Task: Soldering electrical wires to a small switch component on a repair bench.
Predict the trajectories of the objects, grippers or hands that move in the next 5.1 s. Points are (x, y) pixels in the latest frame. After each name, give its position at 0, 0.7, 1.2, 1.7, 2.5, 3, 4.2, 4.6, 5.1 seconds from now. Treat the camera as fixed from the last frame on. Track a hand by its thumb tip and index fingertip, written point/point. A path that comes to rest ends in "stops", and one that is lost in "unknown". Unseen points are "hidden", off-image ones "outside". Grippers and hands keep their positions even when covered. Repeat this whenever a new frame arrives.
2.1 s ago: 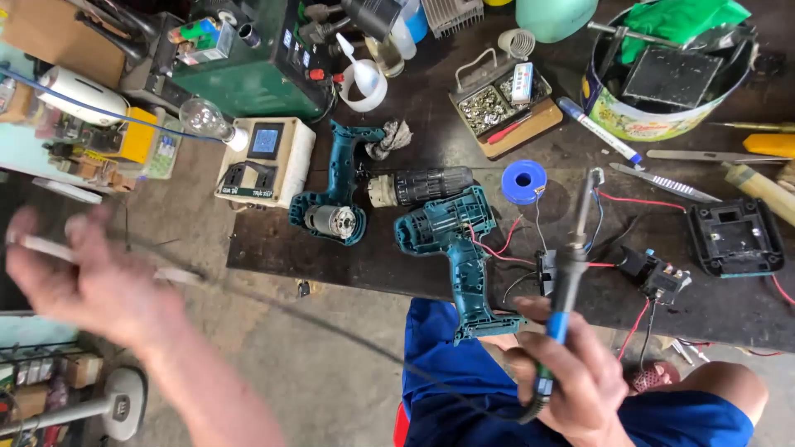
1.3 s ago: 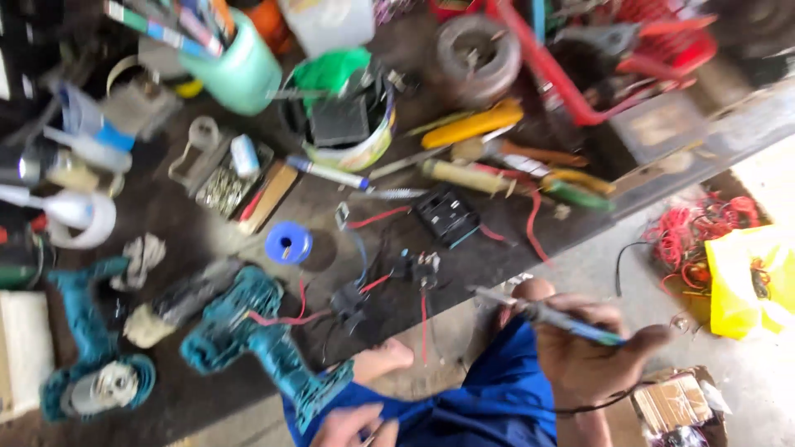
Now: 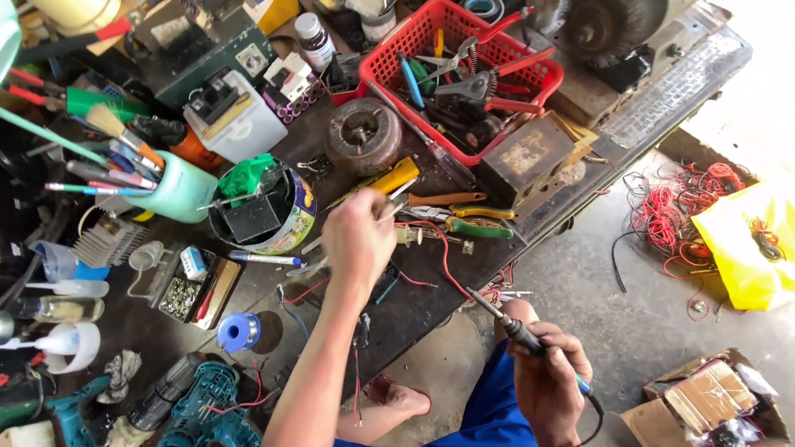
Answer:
blue-handled soldering iron: (528, 339) (588, 343) (518, 354) (463, 380) (429, 371) (420, 375) (420, 370) stops
short white wire: (385, 205) (401, 203) hidden hidden (300, 422) stops
left hand: (386, 212)/(383, 207) (403, 207)/(413, 204) unknown
right hand: (554, 356)/(546, 344) (613, 361)/(605, 350) (564, 364)/(537, 363) (477, 394)/(473, 380) (420, 371)/(426, 363) (413, 379)/(420, 371) (415, 373)/(421, 365) (414, 373)/(421, 366) (408, 377)/(412, 363)

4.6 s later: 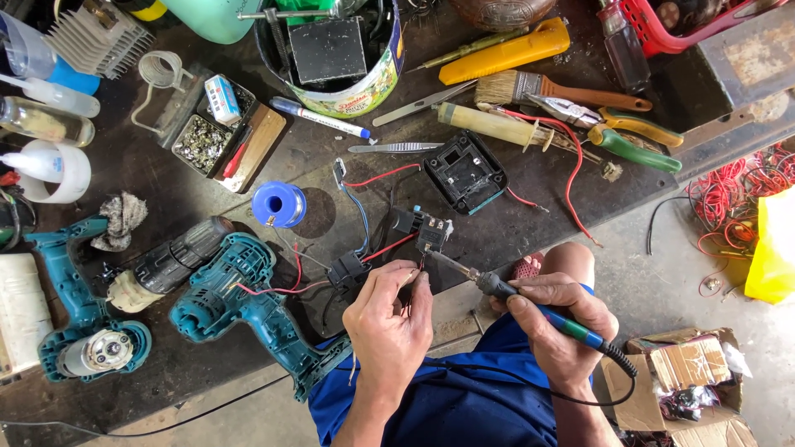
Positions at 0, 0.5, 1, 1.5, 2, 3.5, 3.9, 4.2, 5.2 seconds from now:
blue-handled soldering iron: (519, 299) (520, 300) (521, 295) (522, 293) (520, 293) (548, 308) (544, 311) (540, 311) (523, 303)
short white wire: (370, 320) (367, 320) (364, 319) (364, 320) (365, 318) (267, 283) (415, 288) (413, 298) (412, 297)
left hand: (424, 277)/(418, 274) (422, 277)/(418, 277) (419, 277)/(416, 278) (418, 277)/(415, 277) (417, 277)/(416, 276) (323, 254)/(320, 226) (439, 278)/(423, 289) (428, 275)/(416, 297) (426, 274)/(415, 294)
right hand: (512, 301)/(522, 295) (508, 304)/(518, 290) (510, 297)/(523, 282) (511, 295)/(523, 281) (509, 298)/(520, 283) (543, 315)/(555, 301) (531, 315)/(547, 303) (527, 314)/(546, 305) (507, 308)/(522, 294)

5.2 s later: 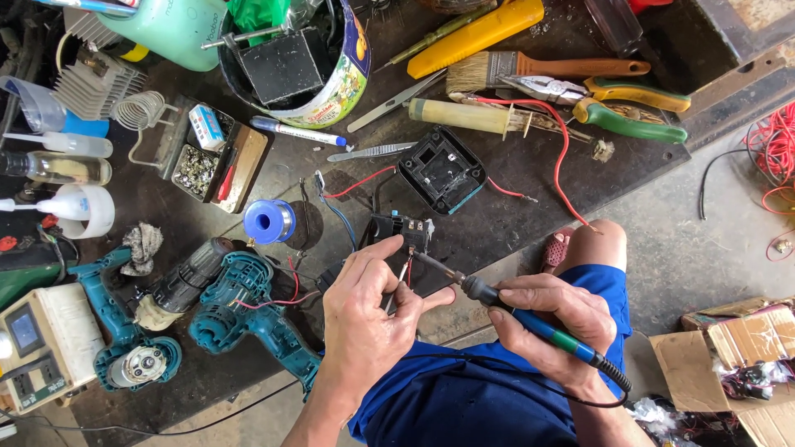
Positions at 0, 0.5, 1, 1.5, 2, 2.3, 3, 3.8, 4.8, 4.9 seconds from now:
short white wire: (386, 308) (385, 308) (379, 310) (375, 314) (362, 337) (359, 330) (354, 321) (365, 301) (298, 284) (297, 285)
left hand: (402, 283)/(386, 306) (404, 284)/(388, 302) (398, 283)/(386, 303) (397, 283)/(386, 297) (392, 285)/(386, 295) (387, 279)/(379, 289) (392, 276)/(379, 286) (388, 276)/(379, 278) (390, 262)/(389, 284) (393, 261)/(390, 284)

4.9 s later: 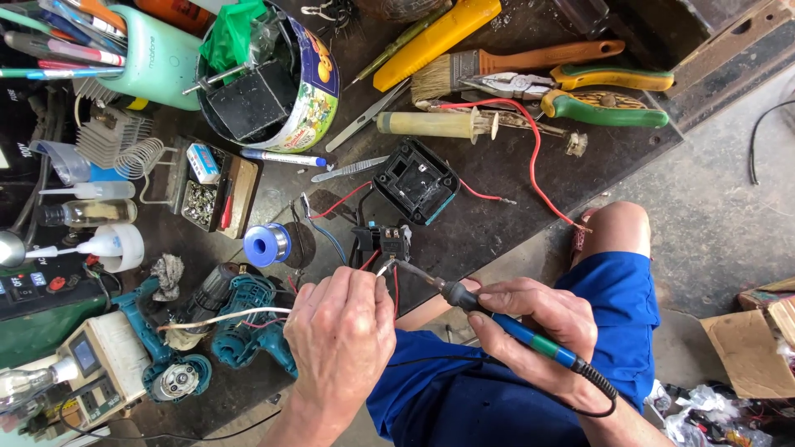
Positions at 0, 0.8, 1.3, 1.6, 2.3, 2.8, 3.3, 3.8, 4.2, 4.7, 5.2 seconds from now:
short white wire: (276, 310) (282, 331) (297, 339) (314, 335) (306, 320) (297, 319) (300, 320) (318, 326) (306, 324) stops
left hand: (370, 277)/(368, 301) (375, 279)/(377, 303) (378, 283)/(377, 296) (374, 284)/(374, 283) (371, 284)/(372, 299) (370, 283)/(369, 300) (373, 284)/(373, 298) (381, 282)/(378, 286) (370, 278)/(371, 295) stops

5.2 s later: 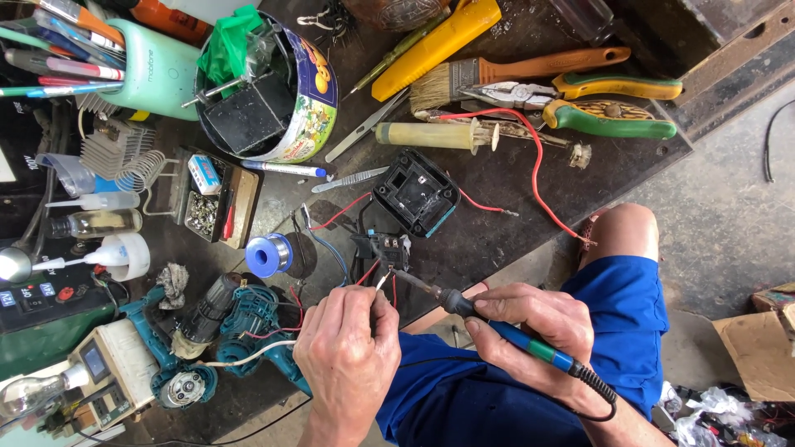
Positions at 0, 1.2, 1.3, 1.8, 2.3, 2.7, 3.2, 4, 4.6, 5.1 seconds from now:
short white wire: (301, 338) (289, 345) (292, 343) (312, 336) (306, 340) (308, 346) (347, 329) (324, 372) stops
left hand: (369, 294)/(374, 308) (368, 295)/(379, 304) (370, 294)/(380, 302) (376, 291)/(382, 293) (374, 293)/(379, 294) (380, 297)/(375, 291) (376, 293)/(375, 298) stops

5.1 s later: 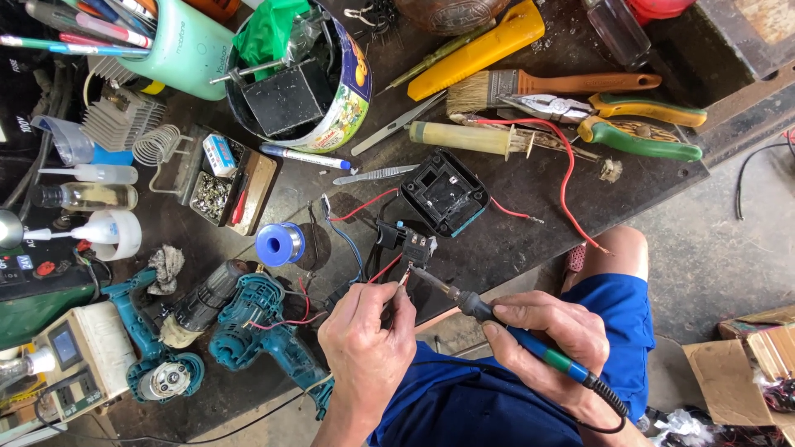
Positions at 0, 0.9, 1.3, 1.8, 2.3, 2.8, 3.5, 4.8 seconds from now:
blue-handled soldering iron: (499, 322) (502, 323) (516, 304) (508, 285) (504, 282) (447, 269) (475, 267) (478, 273)
short white wire: (338, 363) (340, 359) (342, 358) (343, 358) (345, 356) (347, 355) (337, 311) (336, 313)
right hand: (484, 326)/(500, 317) (490, 329)/(505, 315) (517, 320)/(520, 298) (504, 311)/(495, 289) (493, 302)/(489, 286) (434, 291)/(436, 271) (468, 277)/(469, 271) (470, 280)/(471, 276)

